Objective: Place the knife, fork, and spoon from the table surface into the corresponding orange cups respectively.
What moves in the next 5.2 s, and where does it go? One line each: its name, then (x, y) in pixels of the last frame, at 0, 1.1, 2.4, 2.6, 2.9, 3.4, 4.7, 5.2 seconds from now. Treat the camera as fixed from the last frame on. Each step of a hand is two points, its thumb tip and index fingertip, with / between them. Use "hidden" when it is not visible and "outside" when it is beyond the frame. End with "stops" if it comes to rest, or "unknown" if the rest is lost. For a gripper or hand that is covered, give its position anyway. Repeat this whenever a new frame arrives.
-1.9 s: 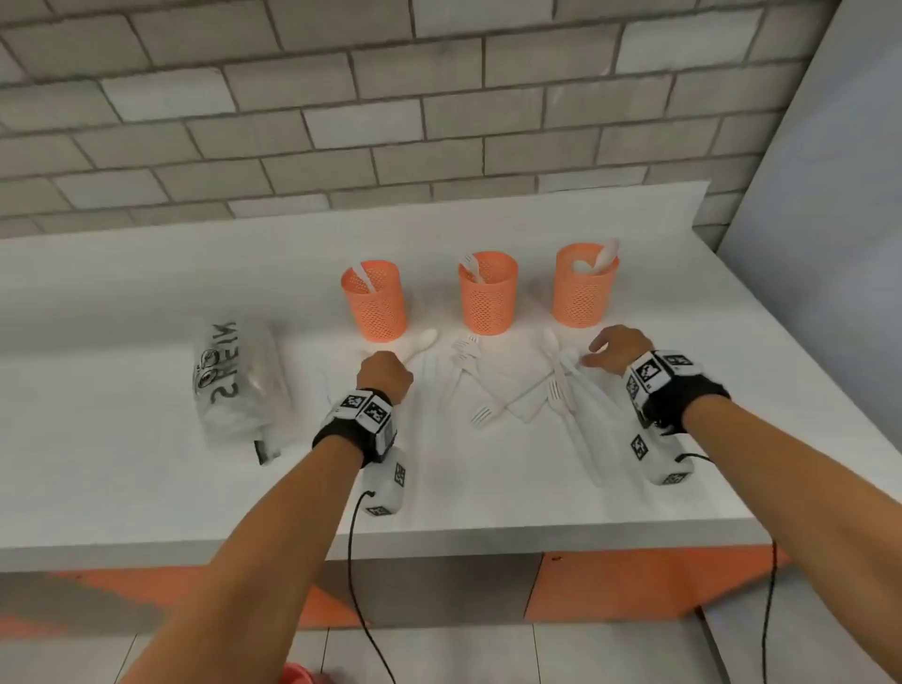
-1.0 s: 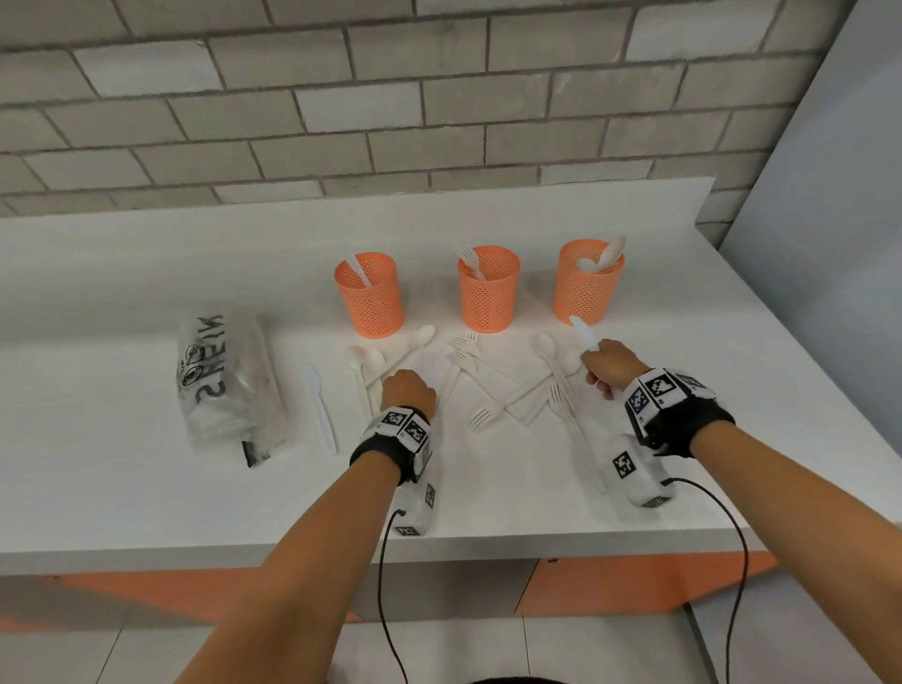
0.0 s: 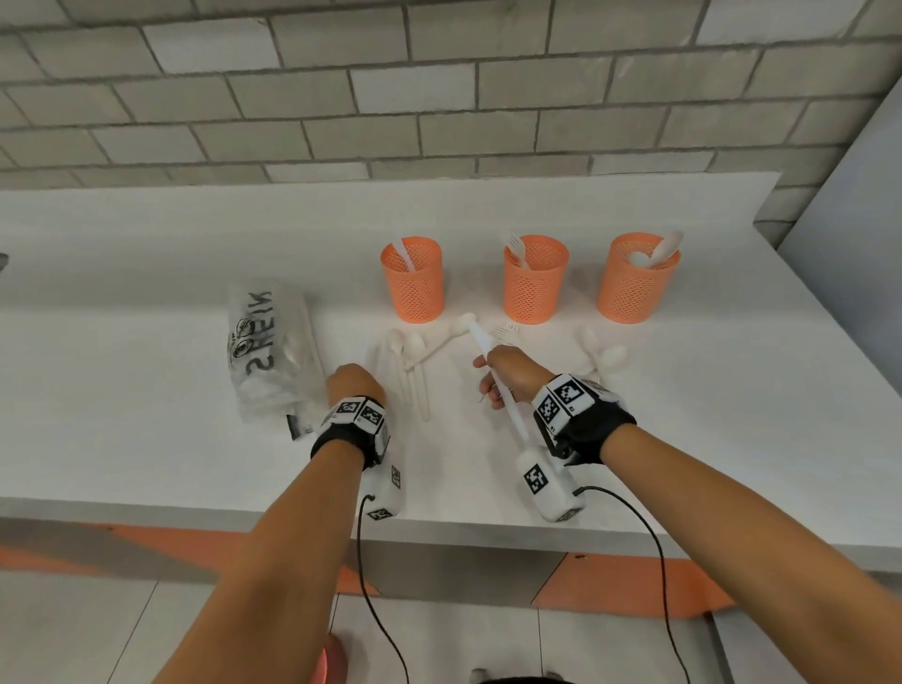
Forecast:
white plastic knife: (498, 378) (482, 312) (417, 244) stops
white plastic knife: (371, 360) (485, 310) (427, 245) stops
white plastic fork: (535, 402) (535, 402) (535, 402) (535, 402) (538, 395) (539, 328) hidden hidden
bunch of white plastic forks: hidden hidden (614, 415) (650, 423) (690, 415) (549, 335) (527, 332) (585, 327)
left hand: (367, 381)/(359, 388) (488, 334)/(488, 341) (505, 256)/(506, 252) (544, 365)/(532, 351) (528, 408)/(521, 385) (524, 311)/(519, 315) (498, 354)/(492, 374) (511, 356)/(494, 356)
right hand: (489, 362)/(478, 367) (508, 322)/(502, 340) (616, 436)/(633, 428) (657, 435)/(669, 435) (713, 405)/(724, 410) (532, 349)/(541, 331) (527, 344)/(543, 348) (577, 346)/(584, 347)

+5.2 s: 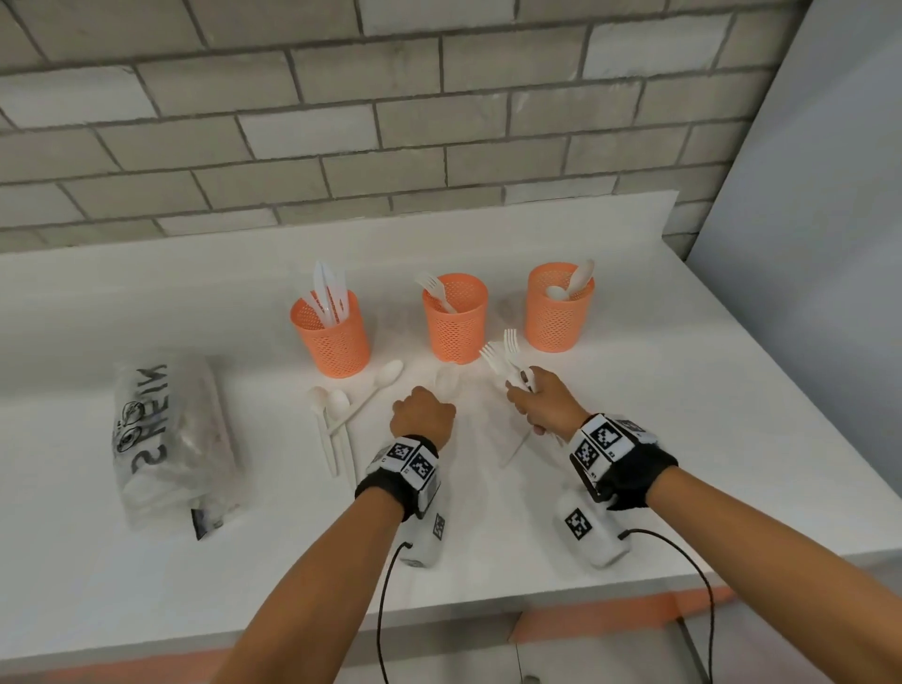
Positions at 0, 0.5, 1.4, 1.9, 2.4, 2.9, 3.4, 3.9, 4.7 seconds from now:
bunch of white plastic forks: (512, 365) (454, 375) (422, 172) (451, 276) (462, 289) stops
white plastic spoons: (533, 406) (533, 406) (518, 392) (527, 389) (520, 360) (465, 371) (377, 400) (345, 412) (491, 346)
white plastic spoon: (371, 391) (371, 391) hidden hidden hidden (403, 391) (314, 411) (315, 421) (489, 341)
left hand: (441, 404)/(425, 404) (474, 368)/(478, 390) (447, 169)/(447, 187) (481, 265)/(446, 256) (412, 332)/(417, 329) (390, 405)/(388, 399) (328, 423)/(307, 433) (313, 438)/(308, 455) (483, 370)/(478, 360)
right hand: (505, 387)/(512, 388) (452, 408)/(450, 373) (534, 417)/(566, 383) (561, 411)/(569, 385) (539, 384)/(540, 389) (471, 372)/(464, 394) (362, 423)/(382, 421) (338, 443)/(357, 426) (465, 349)/(457, 365)

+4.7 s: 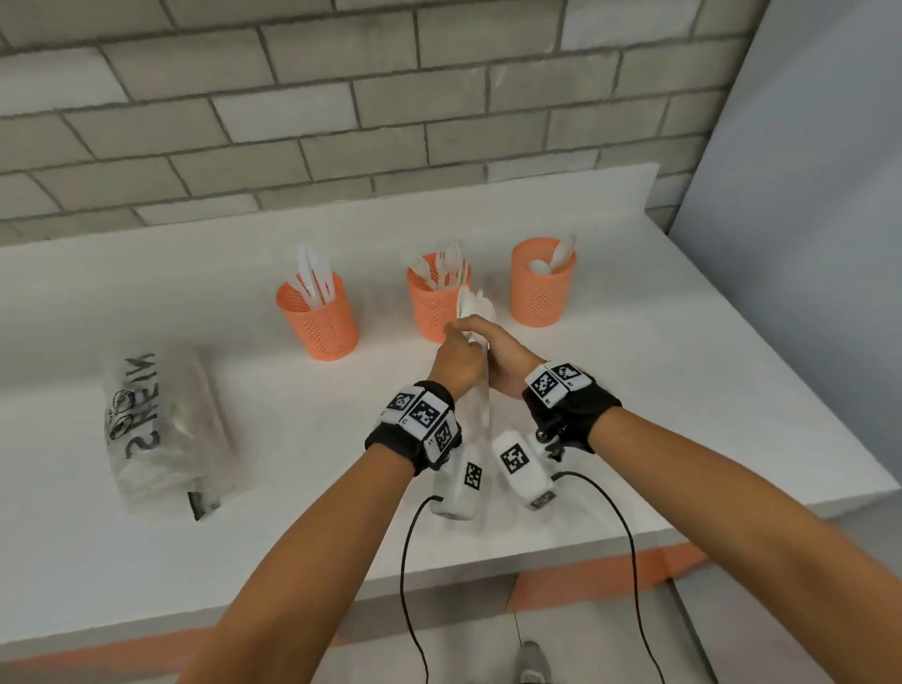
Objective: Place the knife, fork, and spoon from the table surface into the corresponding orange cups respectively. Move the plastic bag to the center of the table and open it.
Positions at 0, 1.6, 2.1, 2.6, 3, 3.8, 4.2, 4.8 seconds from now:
white plastic spoons: (476, 322) (537, 245) stops

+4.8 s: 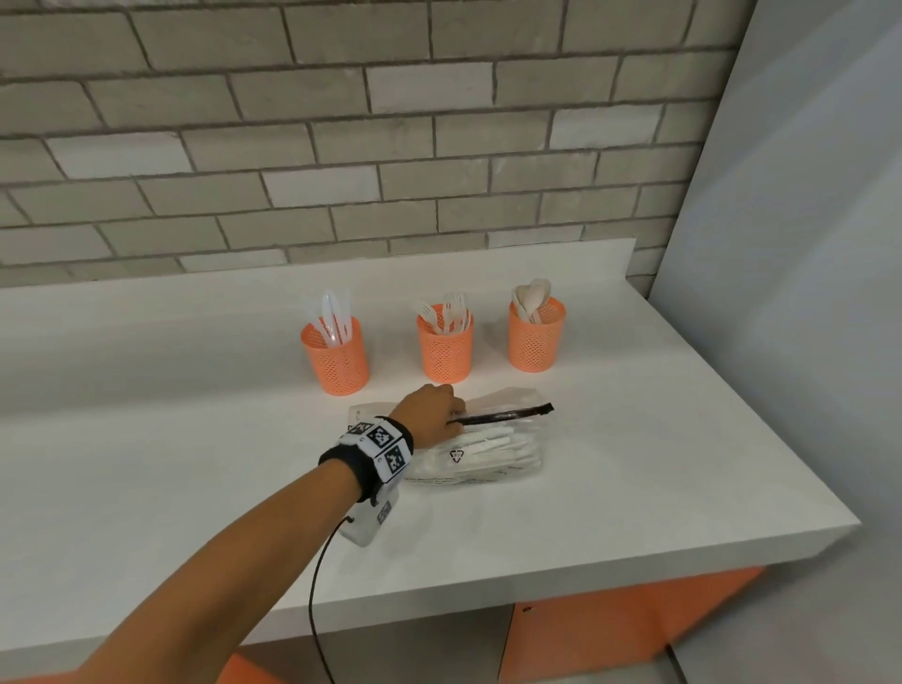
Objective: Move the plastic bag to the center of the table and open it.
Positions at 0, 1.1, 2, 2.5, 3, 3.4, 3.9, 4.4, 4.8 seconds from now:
clear SHEIN plastic bag: hidden hidden (433, 406) (449, 411) (481, 389) (477, 396) (482, 404) (474, 442) (485, 439)

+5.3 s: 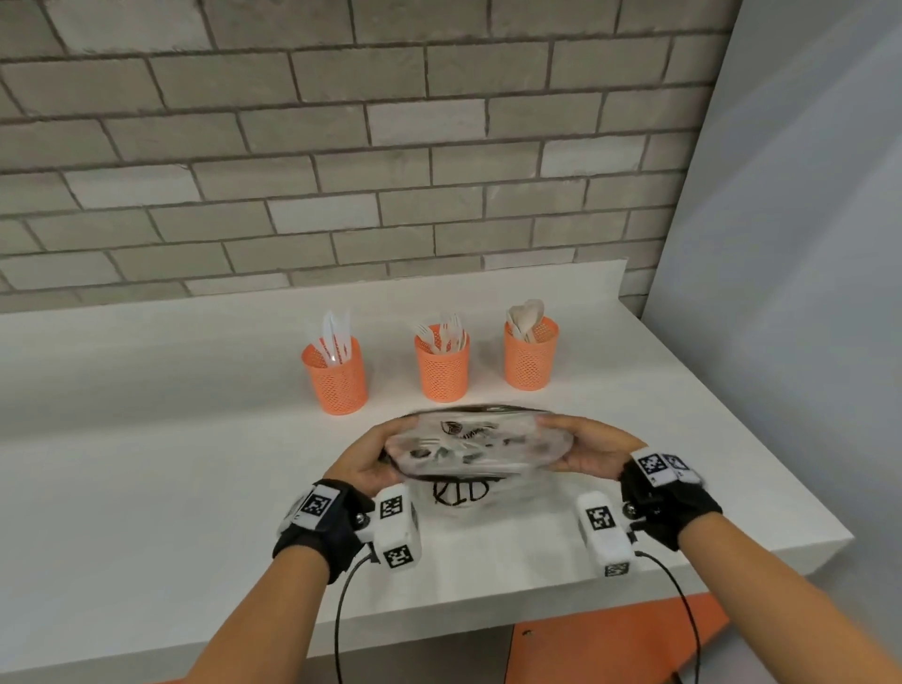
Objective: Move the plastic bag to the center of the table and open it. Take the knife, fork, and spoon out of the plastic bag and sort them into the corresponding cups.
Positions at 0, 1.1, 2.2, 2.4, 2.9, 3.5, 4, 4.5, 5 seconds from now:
clear SHEIN plastic bag: (476, 454) (456, 454) (451, 439) (455, 445) (461, 432) (470, 422) (453, 412) (443, 409) (442, 423)
bunch of mixed white cutlery: hidden hidden (449, 443) (449, 443) (444, 432) (443, 422) (436, 417) (434, 411) (430, 386)
left hand: (424, 424)/(432, 427) (422, 464)/(400, 464) (400, 472)/(414, 405) (404, 485)/(416, 419) (407, 461)/(419, 393) (410, 446)/(414, 386) (408, 441)/(408, 385) (402, 434)/(404, 382) (404, 435)/(414, 397)
right hand: (525, 425)/(517, 425) (500, 474)/(511, 456) (489, 514)/(496, 445) (479, 476)/(482, 411) (468, 466)/(464, 422) (460, 450)/(453, 405) (455, 440)/(451, 410) (447, 436)/(440, 420) (435, 410)/(431, 382)

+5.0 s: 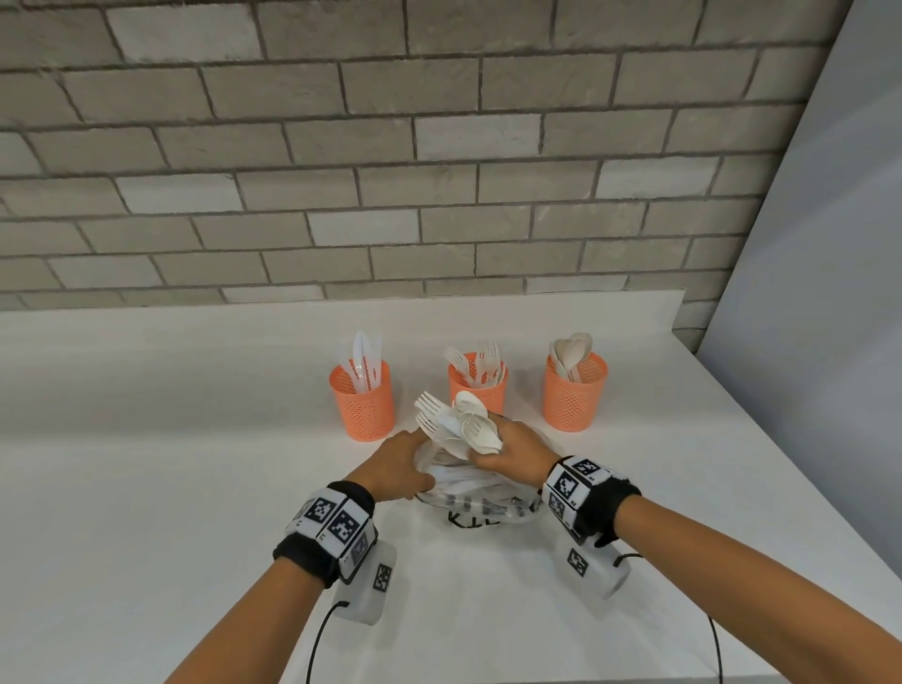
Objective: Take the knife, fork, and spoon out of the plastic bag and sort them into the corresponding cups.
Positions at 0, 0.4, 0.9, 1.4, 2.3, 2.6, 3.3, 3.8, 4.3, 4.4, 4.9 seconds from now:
bunch of mixed white cutlery: (462, 427) (461, 422) (517, 284) (511, 321) (502, 331) (503, 331) (505, 325) (503, 326) (506, 321) (507, 323) (520, 324)
white plastic knife: hidden hidden hidden hidden (467, 266) (450, 249) (460, 257) (463, 258) (469, 256) (468, 258) (434, 314)
left hand: (430, 479)/(443, 434) (427, 490)/(434, 442) (451, 381)/(492, 394) (489, 369)/(512, 362) (460, 250)/(466, 248) (445, 226)/(465, 236) (477, 277)/(477, 289) (475, 268)/(479, 288) (478, 263)/(484, 285) (474, 264)/(484, 284) (438, 292)/(446, 288)
right hand: (466, 454)/(463, 419) (463, 460)/(463, 437) (482, 291)/(488, 300) (469, 345)/(486, 326) (475, 369)/(472, 359) (477, 368)/(471, 359) (490, 363)/(503, 354) (489, 360)/(501, 353) (472, 348)/(482, 353) (474, 333)/(483, 355) (491, 340)/(498, 350)

